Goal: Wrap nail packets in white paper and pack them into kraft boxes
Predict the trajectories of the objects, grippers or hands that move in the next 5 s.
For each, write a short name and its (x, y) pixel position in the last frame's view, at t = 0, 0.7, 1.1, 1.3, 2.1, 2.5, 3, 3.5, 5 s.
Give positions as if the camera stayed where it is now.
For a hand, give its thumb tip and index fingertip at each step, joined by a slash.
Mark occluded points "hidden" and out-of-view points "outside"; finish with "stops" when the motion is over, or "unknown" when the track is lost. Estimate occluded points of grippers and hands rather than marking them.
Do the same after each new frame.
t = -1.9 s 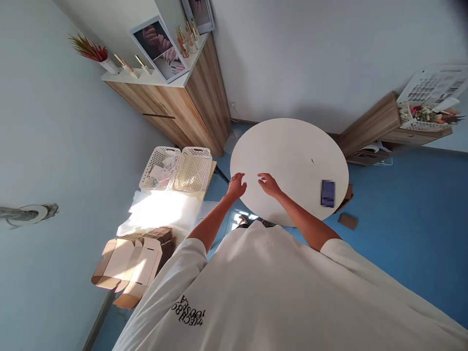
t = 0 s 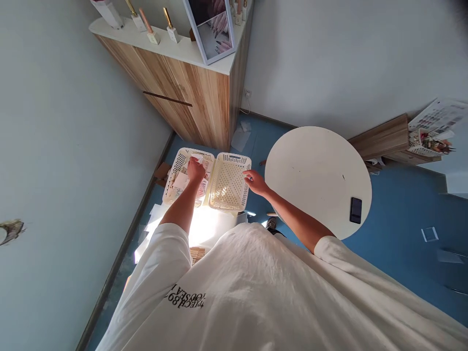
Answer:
clear packet of dark patterned nails: (197, 158) (256, 163) (302, 198) (309, 206) (313, 204) (312, 204) (314, 200) hidden (317, 198)
left hand: (200, 166)/(198, 160) (250, 162)/(250, 157) (297, 196)/(297, 193) (304, 206)/(305, 201) (310, 210)/(309, 203) (311, 213)/(307, 206) (309, 208)/(309, 199) (296, 202)/(298, 199) unknown
right hand: (245, 178)/(241, 174) (270, 178)/(268, 167) (310, 201)/(306, 195) (316, 209)/(312, 202) (319, 213)/(314, 206) (319, 209)/(314, 202) (319, 211)/(315, 203) (318, 206)/(313, 198) (284, 234)/(279, 225)

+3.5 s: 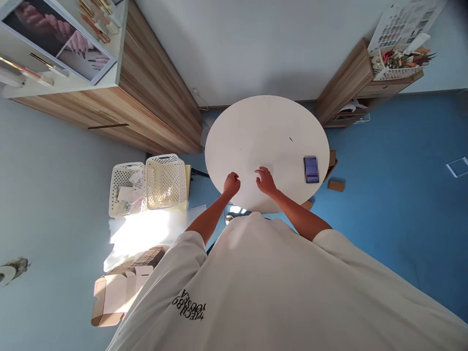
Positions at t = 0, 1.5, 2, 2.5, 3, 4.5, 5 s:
white wrapping paper sheet: (192, 215) hidden (209, 217) (219, 206) (239, 185) (251, 175) (243, 173)
right hand: (258, 179)/(254, 172) (228, 216)/(224, 209) (224, 212)/(226, 199) (241, 201)/(244, 192) (268, 183)/(268, 179) (269, 180)/(268, 172) (264, 179)/(267, 169)

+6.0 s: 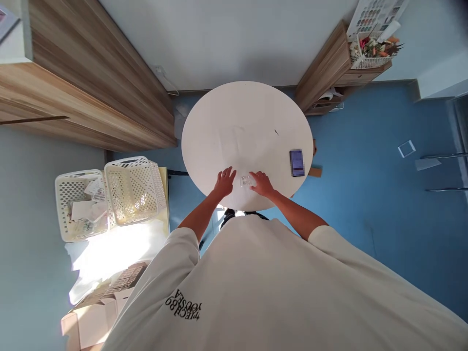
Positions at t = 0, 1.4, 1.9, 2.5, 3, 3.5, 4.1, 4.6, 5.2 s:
left hand: (231, 185)/(237, 171) (232, 177)/(234, 171) (241, 190)/(247, 187) (243, 189)/(246, 179) (243, 197)/(246, 187) (241, 182)/(243, 181) (242, 189)/(245, 173) (238, 190)/(242, 177) (241, 183)/(241, 180)
right hand: (250, 188)/(249, 175) (253, 187)/(252, 188) (253, 177)/(251, 178) (256, 181)/(251, 176) (253, 193)/(247, 190) (249, 183)/(246, 181) (252, 183)/(250, 173) (252, 189)/(248, 178) (249, 184)/(248, 181)

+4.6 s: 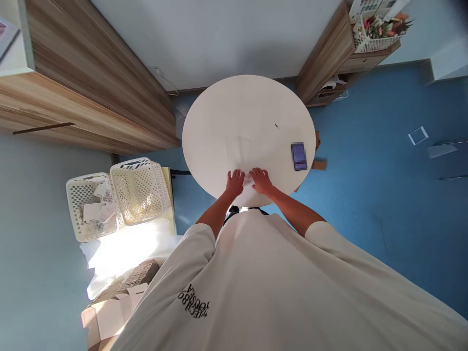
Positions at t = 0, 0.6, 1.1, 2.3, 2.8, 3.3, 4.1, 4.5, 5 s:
left hand: (241, 186)/(244, 173) (243, 180)/(242, 176) (244, 181)/(248, 167) (246, 181)/(246, 170) (232, 178)/(230, 168) (234, 178)/(233, 177) (243, 177)/(245, 173) (242, 180)/(245, 173) (239, 184)/(245, 171)
right hand: (255, 185)/(250, 174) (251, 180)/(250, 177) (262, 174)/(265, 167) (255, 178)/(254, 178) (251, 179)/(247, 172) (249, 180)/(245, 173) (250, 180)/(245, 171) (254, 182)/(244, 176) (255, 184)/(245, 178)

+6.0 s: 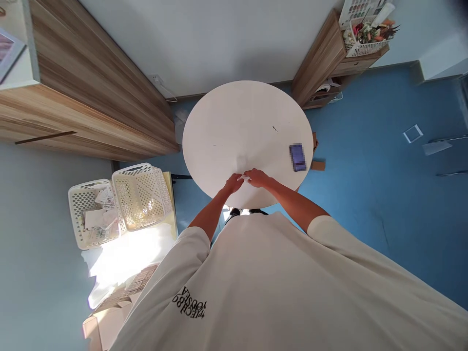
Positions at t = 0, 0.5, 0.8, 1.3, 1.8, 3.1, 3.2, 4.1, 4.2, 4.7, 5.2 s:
white wrapping paper sheet: (243, 169) (240, 166) (241, 166) (225, 159) (204, 151) stops
left hand: (242, 179)/(244, 178) (239, 185)/(239, 174) (239, 189)/(242, 176) (225, 189)/(216, 171) (226, 188)/(218, 171) (227, 203)/(226, 188) (229, 207)/(229, 193) (137, 208)/(139, 198) (122, 208)/(123, 198) (119, 217)/(112, 210) (113, 209)/(92, 203)
right hand: (248, 181)/(243, 179) (243, 169)/(243, 162) (244, 171)/(247, 170) (231, 162)/(232, 164) (209, 153)/(211, 155) (250, 196)/(247, 188) (253, 198)/(249, 190) (196, 199)/(189, 195) (186, 198)/(179, 194) (174, 192)/(169, 188) (176, 190)/(172, 187)

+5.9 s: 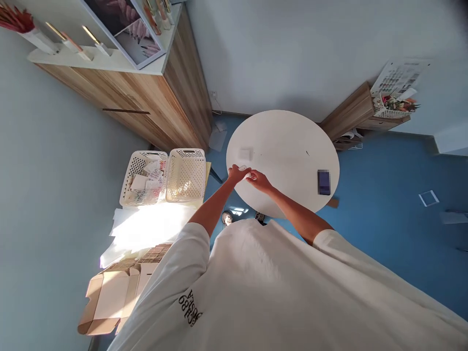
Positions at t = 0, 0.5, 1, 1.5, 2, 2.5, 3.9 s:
clear packet of pink nails: (244, 170) (278, 183) (279, 182) (280, 182) (281, 181) (283, 176) (280, 182)
left hand: (250, 169)/(239, 168) (271, 187)/(265, 184) (274, 191)/(269, 184) (270, 191)/(266, 185) (274, 187)/(272, 181) (273, 184)/(271, 177) (202, 221)/(206, 214)
right hand: (247, 179)/(247, 175) (281, 186)/(280, 185) (284, 187)/(278, 179) (284, 187)/(280, 180) (285, 189)/(281, 183) (284, 188)/(281, 181) (232, 223)/(227, 219)

